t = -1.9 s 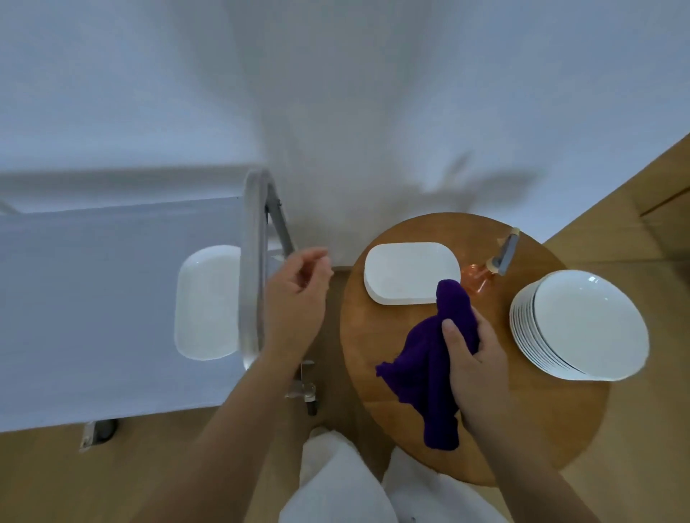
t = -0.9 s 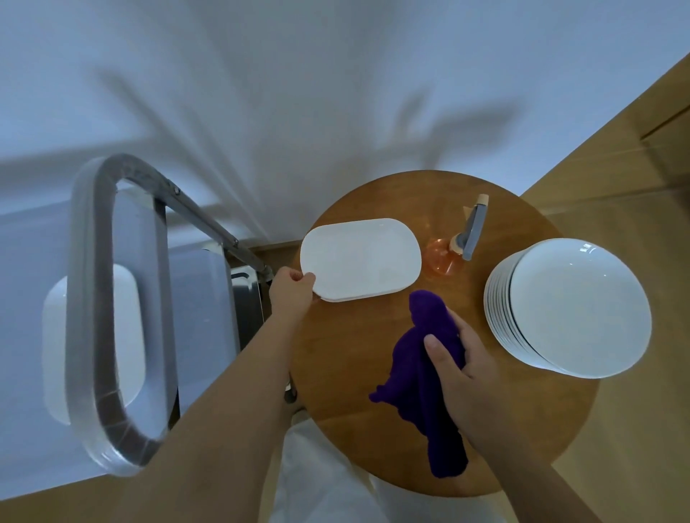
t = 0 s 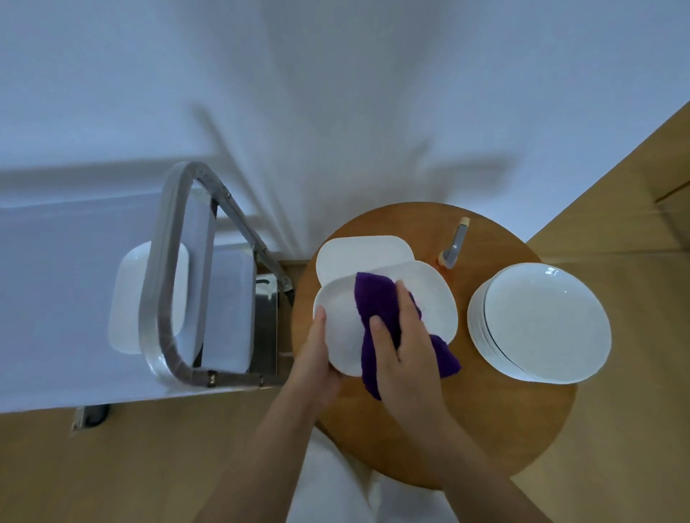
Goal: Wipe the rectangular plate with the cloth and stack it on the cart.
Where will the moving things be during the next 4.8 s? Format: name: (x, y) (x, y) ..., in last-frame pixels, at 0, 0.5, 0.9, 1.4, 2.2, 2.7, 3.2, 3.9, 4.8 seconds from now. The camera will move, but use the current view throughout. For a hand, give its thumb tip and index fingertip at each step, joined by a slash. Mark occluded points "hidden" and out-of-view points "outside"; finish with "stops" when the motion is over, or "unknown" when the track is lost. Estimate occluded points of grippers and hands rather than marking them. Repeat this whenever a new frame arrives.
purple cloth: (379, 318) (464, 349) (486, 306) (463, 333) (445, 335) (448, 358) (494, 353) (486, 338) (468, 308)
white rectangular plate: (385, 318) (432, 339) (404, 348) (379, 335) (393, 370) (371, 335) (398, 354) (392, 366) (425, 369)
left hand: (322, 303)/(351, 305) (325, 331)/(364, 323) (316, 333)/(351, 321) (294, 337)/(329, 320) (343, 283)/(363, 294) (293, 254)/(313, 271) (332, 295)/(324, 278) (364, 287)/(374, 327) (392, 316)/(420, 328)
right hand: (369, 313)/(393, 277) (359, 344)/(365, 294) (377, 302)/(391, 245) (442, 291)/(467, 251) (407, 310)/(422, 266) (411, 320)/(426, 309) (455, 326)/(460, 311) (470, 297)/(486, 284) (473, 292)/(521, 254)

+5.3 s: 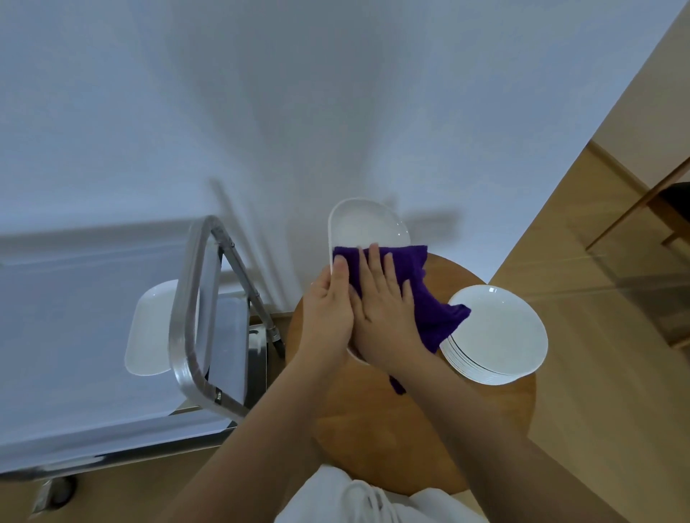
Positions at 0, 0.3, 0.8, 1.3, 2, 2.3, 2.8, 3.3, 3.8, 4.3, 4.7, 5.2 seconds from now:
purple cloth: (412, 297) (389, 304) (413, 269) (374, 307) (431, 301) (413, 269) (376, 273) (426, 296) (353, 327) (369, 346) (336, 300) (303, 333)
white rectangular plate: (372, 278) (363, 282) (372, 283) (360, 268) (372, 275) (378, 276) (356, 258) (362, 276) (331, 316) (352, 341) (323, 324) (266, 299)
left hand: (340, 255)/(363, 261) (329, 251)/(342, 265) (352, 237)/(370, 257) (319, 233)/(338, 255) (333, 272)/(345, 267) (327, 239)/(355, 249) (293, 245)/(341, 253) (281, 256)/(322, 250) (333, 275)/(345, 296) (320, 302)/(350, 301) (303, 318)/(308, 288) (241, 297)/(245, 285)
right hand: (351, 288)/(356, 249) (358, 343)/(348, 302) (397, 292)/(406, 250) (369, 328)/(367, 307) (450, 239)/(446, 244) (399, 232)/(414, 209) (337, 290)/(334, 259) (421, 241)/(420, 240) (340, 337)/(350, 308) (320, 328)/(314, 284) (317, 243)/(323, 219) (297, 283)/(304, 272)

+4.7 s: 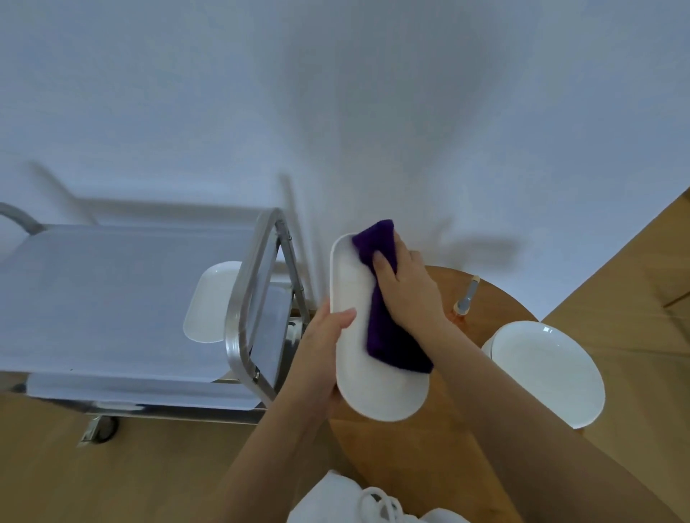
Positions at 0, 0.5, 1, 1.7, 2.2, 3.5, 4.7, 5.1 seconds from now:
purple cloth: (386, 307) (349, 333) (277, 305) (290, 316) (292, 317) (410, 345) (456, 335) (455, 322)
white rectangular plate: (374, 327) (321, 294) (238, 271) (221, 303) (227, 307) (213, 299) stops
white rectangular plate: (400, 306) (400, 306) (400, 306) (400, 306) (400, 306) (400, 306) (394, 333) (413, 336)
left hand: (358, 317)/(365, 290) (300, 287)/(304, 276) (198, 264)/(202, 268) (188, 294)/(193, 302) (191, 299)/(196, 299) (353, 314)/(351, 321) (351, 300)/(360, 304) (368, 292)/(380, 303)
right hand: (378, 249)/(386, 227) (351, 283)/(359, 274) (276, 252)/(281, 266) (291, 286)/(291, 290) (293, 288)/(293, 292) (413, 315)/(413, 322) (464, 310)/(458, 311) (445, 306)/(472, 291)

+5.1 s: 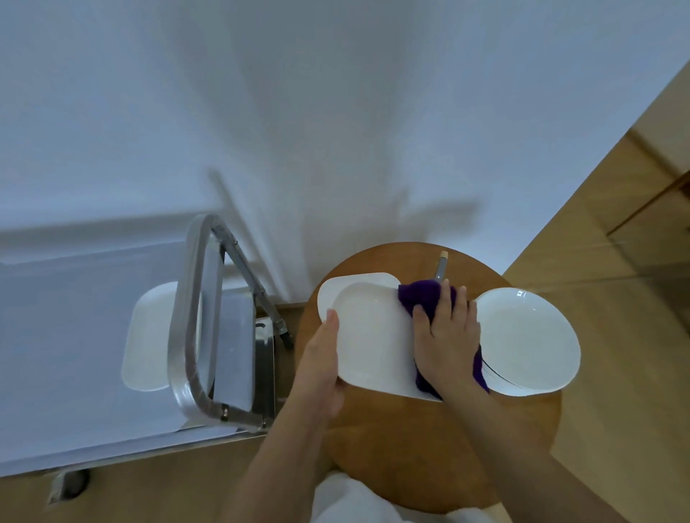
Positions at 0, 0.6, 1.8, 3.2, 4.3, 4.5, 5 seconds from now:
purple cloth: (433, 318) (398, 300) (427, 288) (380, 259) (449, 279) (446, 297) (409, 320)
white rectangular plate: (390, 341) (404, 291) (398, 266) (372, 339) (365, 272) (361, 280) (380, 259)
left hand: (332, 308)/(349, 313) (344, 298)/(346, 283) (323, 253)/(357, 256) (391, 327)/(396, 307) (314, 220)/(372, 224) (312, 222)/(360, 232) (430, 288)/(436, 287)
right hand: (420, 303)/(445, 279) (316, 322)/(331, 257) (374, 326)/(362, 268) (351, 257)/(344, 236) (407, 265)/(405, 224) (404, 258)/(401, 244) (454, 245)/(417, 240)

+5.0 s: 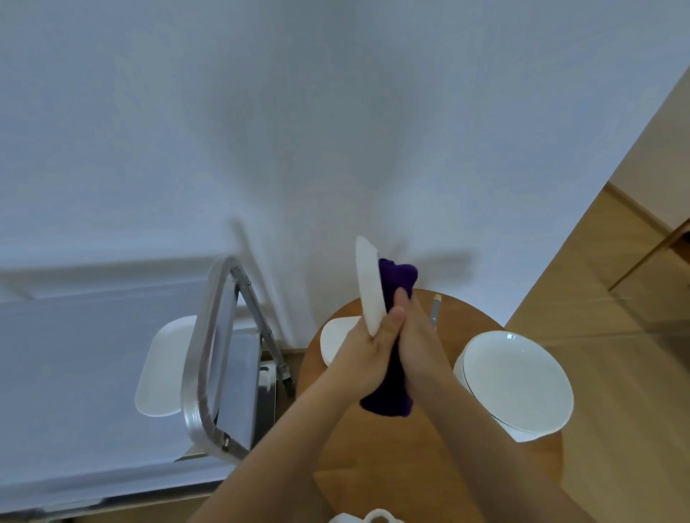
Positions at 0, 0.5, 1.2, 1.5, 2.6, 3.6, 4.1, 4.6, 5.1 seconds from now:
purple cloth: (391, 336) (426, 364) (452, 291) (403, 299) (398, 343) (389, 315) (384, 310) (332, 341) (284, 364)
white rectangular plate: (371, 289) (371, 317) (375, 304) (366, 311) (364, 264) (372, 278) (340, 304) (300, 303) (251, 342)
left hand: (407, 307)/(416, 312) (390, 349)/(352, 282) (305, 274)/(341, 276) (342, 276)/(368, 275) (297, 234)/(317, 245) (371, 279)/(399, 296) (296, 266)/(330, 280) (260, 269)/(282, 297) (190, 364)/(213, 335)
right hand: (424, 274)/(399, 272) (419, 302)/(416, 290) (426, 288)/(449, 257) (371, 290)/(382, 263) (385, 310)/(393, 308) (381, 277)/(390, 255) (369, 253)/(368, 258) (319, 317)/(320, 313) (294, 397)/(275, 354)

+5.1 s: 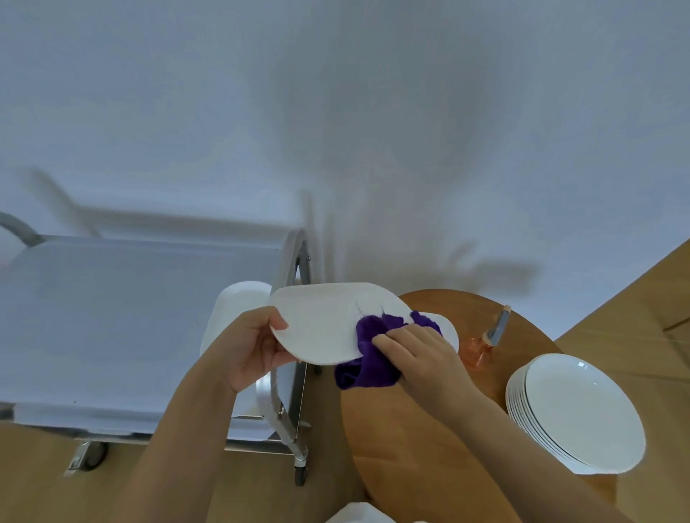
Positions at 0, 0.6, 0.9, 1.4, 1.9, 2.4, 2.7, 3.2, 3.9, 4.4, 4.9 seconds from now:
purple cloth: (375, 350) (369, 338) (347, 335) (345, 330) (356, 335) (418, 351) (429, 353) (438, 370) (442, 379) (445, 377) (462, 367)
white rectangular plate: (340, 321) (207, 304) (229, 316) (237, 322) stops
white rectangular plate: (444, 329) (444, 329) (444, 329) (444, 329) (444, 329) (444, 329) (444, 329) (444, 329) (444, 329) (454, 250) (457, 254)
left hand: (291, 333)/(307, 307) (193, 344)/(180, 317) (217, 348)/(204, 324) (230, 358)/(204, 364) (220, 338)/(195, 344) (370, 338)/(374, 348) (380, 335)/(371, 344) (375, 340)/(373, 346) (375, 344)/(371, 344) (378, 331)/(371, 329) (385, 336)/(386, 333)
right hand: (378, 385)/(373, 339) (370, 312)/(367, 293) (346, 313)/(348, 293) (342, 309)/(346, 291) (352, 312)/(358, 295) (416, 331)/(424, 317) (427, 338)/(435, 325) (435, 354)/(443, 344) (439, 362)/(449, 352) (442, 360)/(452, 349) (461, 343)/(485, 328)

